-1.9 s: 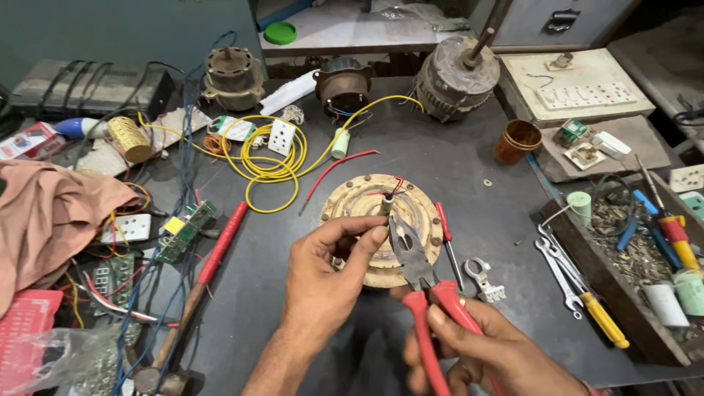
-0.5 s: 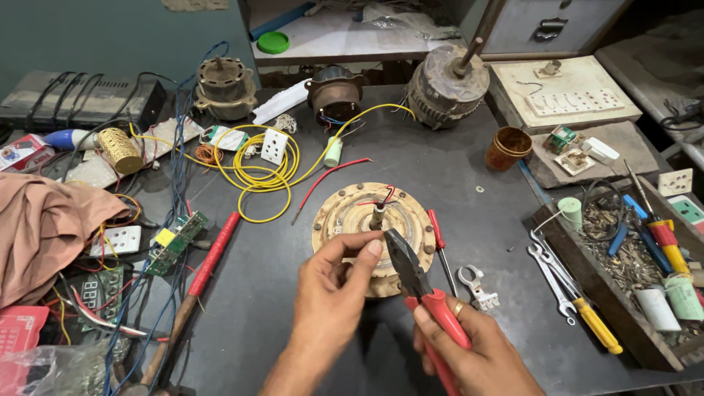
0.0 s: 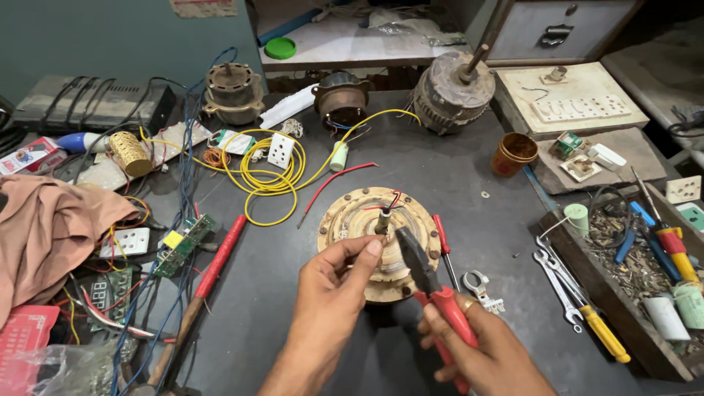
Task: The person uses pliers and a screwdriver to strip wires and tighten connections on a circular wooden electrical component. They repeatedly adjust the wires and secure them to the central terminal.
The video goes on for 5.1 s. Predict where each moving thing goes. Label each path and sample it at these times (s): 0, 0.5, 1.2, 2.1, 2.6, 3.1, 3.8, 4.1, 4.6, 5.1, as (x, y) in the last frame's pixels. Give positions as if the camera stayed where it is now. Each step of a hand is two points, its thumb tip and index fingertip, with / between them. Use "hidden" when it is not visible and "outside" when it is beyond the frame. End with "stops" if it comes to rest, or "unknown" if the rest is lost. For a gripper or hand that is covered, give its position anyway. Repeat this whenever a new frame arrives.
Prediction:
red-handled pliers: (433, 295) (431, 298) (428, 299) (428, 297) (432, 305) (520, 242) (503, 237) stops
short thin bare wire: (388, 240) (386, 240) (386, 241) hidden hidden hidden (405, 274) (405, 270) (402, 246) hidden
left hand: (374, 248)/(383, 243) (367, 249)/(381, 250) (368, 251)/(378, 253) (378, 253)/(385, 246) (383, 264)/(391, 266) (398, 262)/(401, 260) (401, 255)/(396, 249) (400, 253)/(395, 248) (393, 214)/(392, 207) (385, 192)/(378, 191)
right hand: (427, 315)/(423, 300) (423, 321)/(420, 284) (426, 328)/(421, 291) (427, 325)/(426, 289) (426, 330)/(417, 307) (510, 264)/(536, 243) (407, 295)/(401, 283) (410, 282)/(410, 277) (412, 265)/(411, 254) (436, 229)/(432, 231)

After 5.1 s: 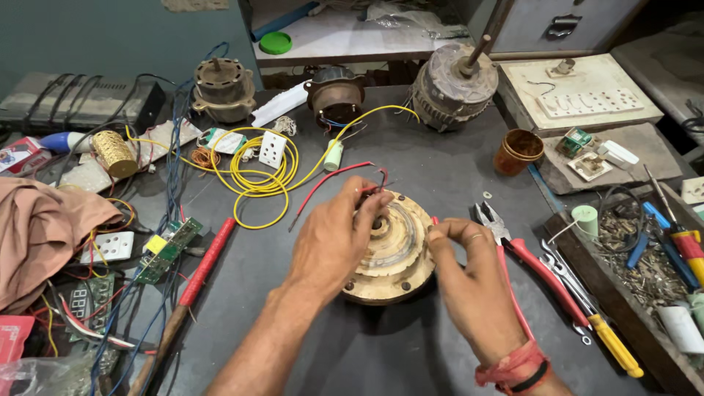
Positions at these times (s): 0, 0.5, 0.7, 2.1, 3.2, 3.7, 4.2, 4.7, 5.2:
round cream fan motor: (381, 246) (378, 245) (374, 249) (364, 239) (367, 241) (367, 244) (367, 244) (365, 244) (369, 248)
left hand: (381, 195)/(375, 194) (360, 205)/(367, 208) (350, 186)/(363, 212) (348, 167)/(368, 201) (355, 168)/(366, 197) (361, 169)/(367, 201) (359, 170)/(366, 201) (360, 168)/(368, 201) (363, 173)/(366, 204)
right hand: (436, 233)/(432, 234) (417, 243)/(414, 248) (425, 248)/(422, 248) (387, 189)/(386, 186) (394, 204)/(407, 204) (382, 204)/(392, 200) (385, 208)/(392, 196) (387, 215)/(389, 201) (391, 210)/(389, 199)

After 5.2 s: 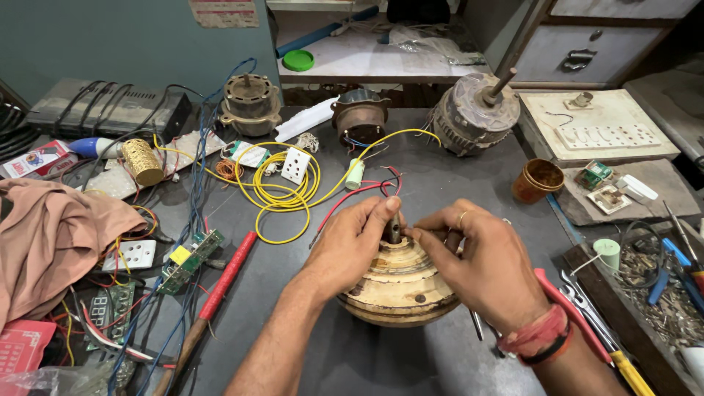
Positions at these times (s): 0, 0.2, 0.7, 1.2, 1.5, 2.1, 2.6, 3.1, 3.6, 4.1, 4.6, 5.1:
round cream fan motor: (396, 276) (395, 275) (395, 278) (401, 281) (395, 282) (406, 285) (411, 291) (401, 303) stops
short thin bare wire: hidden hidden hidden hidden hidden hidden (436, 248) (435, 252) (413, 240) (414, 236) (459, 231) (414, 220)
left hand: (393, 200)/(392, 230) (390, 199)/(391, 230) (392, 200)/(393, 231) (398, 204)/(393, 232) (399, 205)/(396, 235) (403, 209)/(392, 235) (405, 224)/(412, 240) (395, 266)/(404, 263) (405, 242)/(405, 225) (411, 253)/(428, 253) (443, 254)/(434, 256) (406, 239)/(406, 242)
right hand: (420, 239)/(417, 227) (417, 239)/(415, 228) (415, 243)/(420, 236) (416, 239)/(417, 243) (415, 249)/(424, 245) (426, 246)/(418, 231) (447, 262)/(440, 253) (453, 263)/(447, 256) (419, 257)/(413, 245) (440, 242)/(421, 231) (475, 233)/(465, 224) (517, 286)/(542, 266)

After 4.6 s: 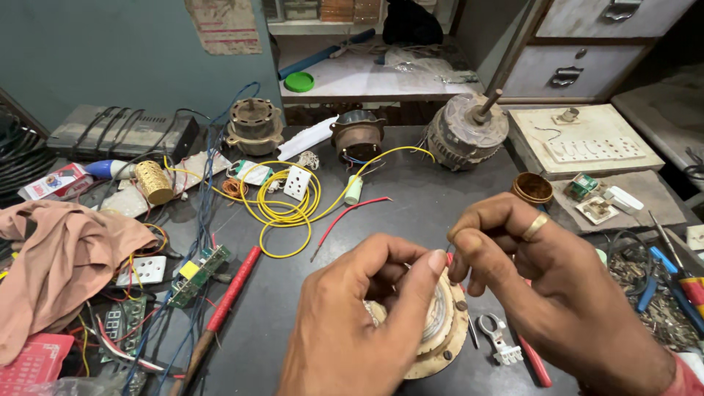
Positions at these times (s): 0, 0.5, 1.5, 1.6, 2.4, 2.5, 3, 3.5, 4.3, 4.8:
red-handled pliers: (526, 343) (521, 288) (439, 299) (442, 302) (440, 301) (438, 299) (450, 300) (435, 300) stops
short thin bare wire: (447, 249) (406, 238) (373, 230) (371, 229) (370, 236) (367, 237) (379, 256) (373, 243) stops
left hand: (432, 270)/(425, 272) (399, 256)/(399, 259) (366, 245)/(365, 239) (362, 244)/(361, 239) (361, 247)/(364, 246) (359, 246)/(363, 244) (364, 267)/(368, 278) (361, 261)/(372, 250) (350, 256)/(362, 246) (355, 260)/(367, 246)
right hand: (462, 250)/(454, 242) (512, 300)/(536, 279) (444, 303)/(418, 325) (450, 303)/(413, 327) (450, 296)/(411, 333) (452, 290)/(419, 327) (445, 319)/(463, 348) (439, 316)/(416, 323) (428, 311)/(406, 337) (426, 315)/(431, 328)

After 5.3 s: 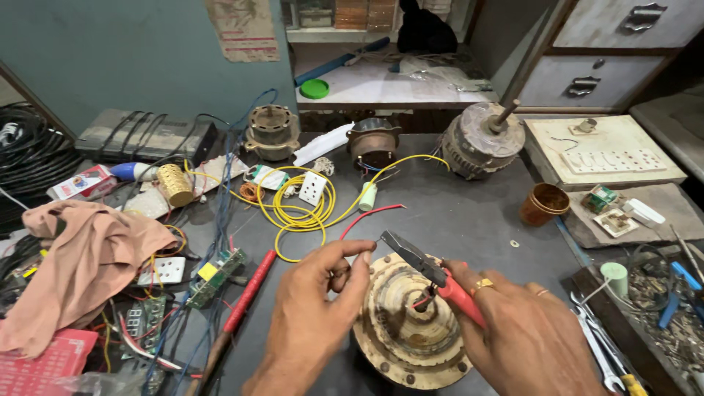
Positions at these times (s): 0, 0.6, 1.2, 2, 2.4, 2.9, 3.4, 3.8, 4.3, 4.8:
red-handled pliers: (447, 284) (449, 293) (448, 289) (446, 289) (452, 291) (452, 302) (455, 296) (518, 256) (514, 290) (517, 290)
short thin bare wire: (376, 241) (384, 236) (386, 233) (386, 235) (389, 234) (388, 238) (389, 238) (390, 238) (392, 237) (427, 276)
left hand: (364, 263)/(366, 247) (371, 258)/(378, 247) (372, 258)/(380, 241) (371, 258)/(381, 244) (370, 258)/(381, 240) (375, 258)/(380, 245) (369, 251)/(381, 244) (356, 238)/(377, 234) (387, 258)/(402, 261) (460, 291)/(471, 282)
right hand: (461, 318)/(458, 265) (441, 311)/(447, 326) (442, 314)/(453, 320) (445, 318)/(452, 300) (449, 321)/(447, 313) (446, 321)/(447, 331) (449, 314)/(453, 336) (509, 269)/(529, 295) (503, 286)/(535, 274) (460, 316)/(456, 291)

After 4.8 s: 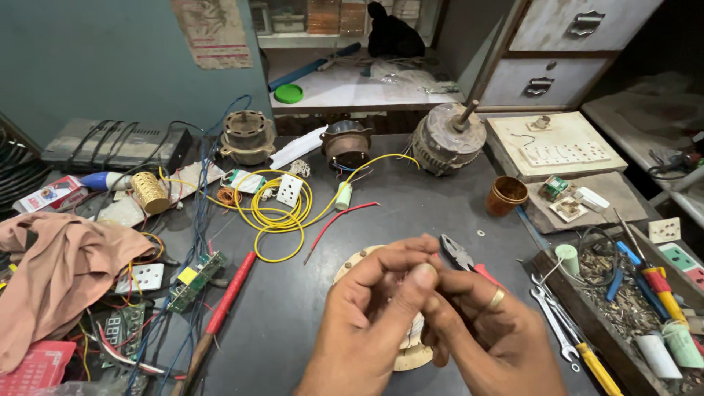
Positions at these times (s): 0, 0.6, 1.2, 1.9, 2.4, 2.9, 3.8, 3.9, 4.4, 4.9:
round cream fan motor: (401, 324) (401, 324) (394, 308) (383, 286) (379, 281) (376, 281) (380, 285) (378, 286) stops
short thin bare wire: (396, 268) (431, 303) (423, 306) (391, 269) (383, 263) (384, 264) (385, 266) stops
left hand: (421, 278)/(432, 269) (408, 301)/(397, 267) (392, 275)/(394, 263) (374, 240)/(379, 237) (373, 237)/(377, 233) (373, 236)/(375, 233) (373, 245)/(379, 240) stops
right hand: (427, 303)/(423, 280) (450, 319)/(438, 318) (438, 317)/(436, 319) (401, 279)/(395, 280) (394, 274)/(390, 275) (387, 265)/(386, 264) (397, 269)/(388, 278) (399, 271)/(388, 279) (396, 277)/(387, 279) (390, 277)/(384, 280)

